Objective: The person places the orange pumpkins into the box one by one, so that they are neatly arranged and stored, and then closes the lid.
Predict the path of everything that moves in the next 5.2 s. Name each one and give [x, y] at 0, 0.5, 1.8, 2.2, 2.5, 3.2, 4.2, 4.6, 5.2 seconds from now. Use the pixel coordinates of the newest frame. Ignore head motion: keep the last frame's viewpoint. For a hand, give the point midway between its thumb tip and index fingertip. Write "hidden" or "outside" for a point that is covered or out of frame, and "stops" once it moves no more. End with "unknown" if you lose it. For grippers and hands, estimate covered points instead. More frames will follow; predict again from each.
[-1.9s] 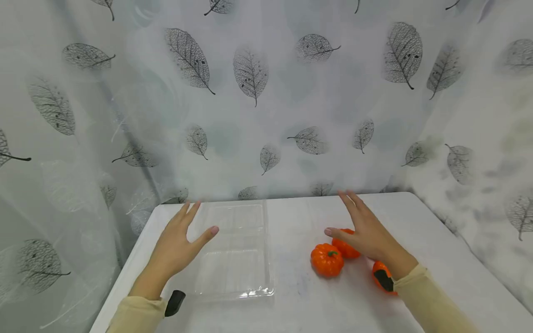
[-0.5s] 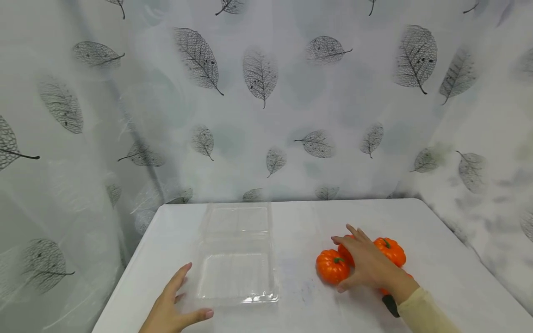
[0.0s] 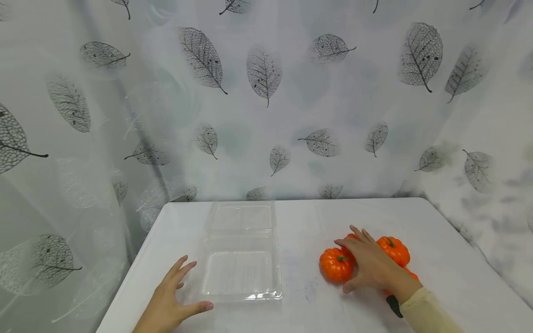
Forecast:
small orange pumpkin: [336, 265] [336, 264] [311, 264] [289, 267] [274, 262] [250, 246] [231, 265] stops
right hand: [341, 266] [340, 265] [315, 265] [293, 266] [278, 262] [256, 247] [237, 267] [239, 264] [245, 262]

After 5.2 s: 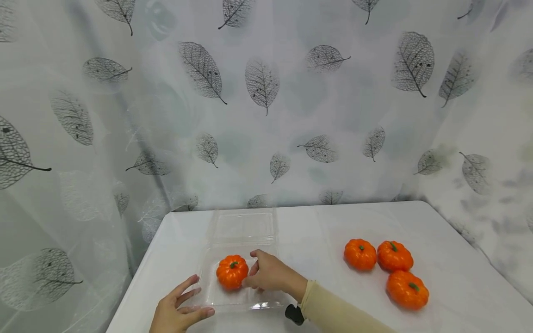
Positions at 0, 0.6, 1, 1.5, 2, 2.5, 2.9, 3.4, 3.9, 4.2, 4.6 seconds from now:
small orange pumpkin: [361, 254] [361, 254] [361, 254] [361, 254] [361, 254] [361, 254] [361, 254] [361, 254] [361, 254] [358, 255] [349, 256]
right hand: [248, 270] [242, 275] [238, 276] [249, 252] [304, 222] [357, 212] [366, 228] [363, 241] [363, 251] [365, 255] [355, 255]

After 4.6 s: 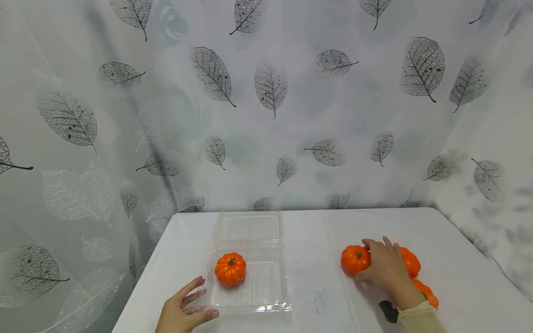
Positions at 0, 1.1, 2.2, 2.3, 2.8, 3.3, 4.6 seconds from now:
small orange pumpkin: [356, 260] [331, 254] [291, 253] [288, 252] [275, 256] [268, 262] [265, 269]
right hand: [362, 260] [335, 253] [298, 252] [295, 253] [284, 257] [277, 262] [272, 268]

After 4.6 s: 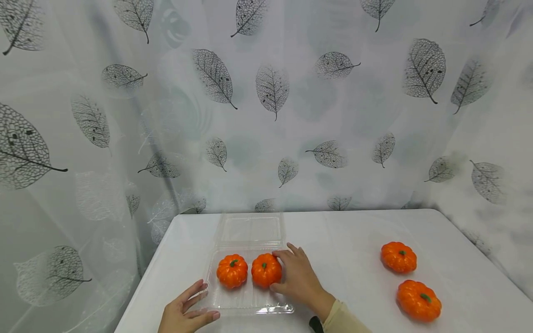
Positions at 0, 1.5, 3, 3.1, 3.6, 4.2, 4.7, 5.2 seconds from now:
right hand: [274, 270] [279, 262] [406, 260] [414, 263] [424, 284] [417, 295] [418, 300] [411, 301]

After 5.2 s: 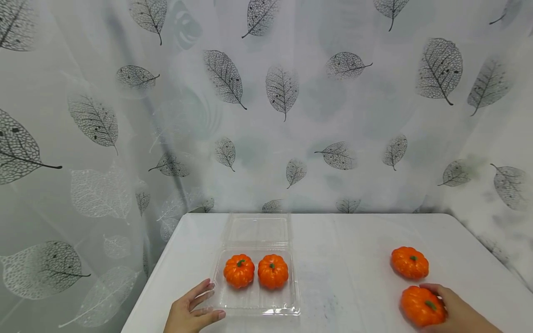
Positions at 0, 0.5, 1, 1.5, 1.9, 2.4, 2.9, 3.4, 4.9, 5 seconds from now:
small orange pumpkin: [423, 307] [392, 294] [356, 280] [313, 277] [278, 271] [251, 278] [241, 288] [238, 292] [233, 294] [233, 294]
right hand: [424, 309] [394, 292] [360, 279] [317, 273] [289, 268] [261, 275] [249, 286] [245, 290] [242, 293] [242, 293]

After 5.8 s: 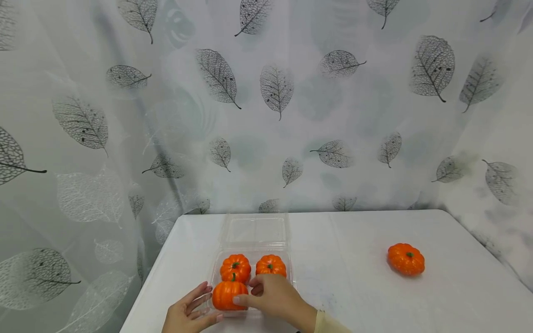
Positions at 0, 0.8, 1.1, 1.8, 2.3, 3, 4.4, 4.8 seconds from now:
small orange pumpkin: [406, 259] [406, 259] [406, 259] [406, 259] [406, 259] [406, 260] [333, 271] [311, 280]
right hand: [244, 296] [337, 244] [394, 235] [425, 245] [416, 254] [412, 260] [338, 267] [319, 275]

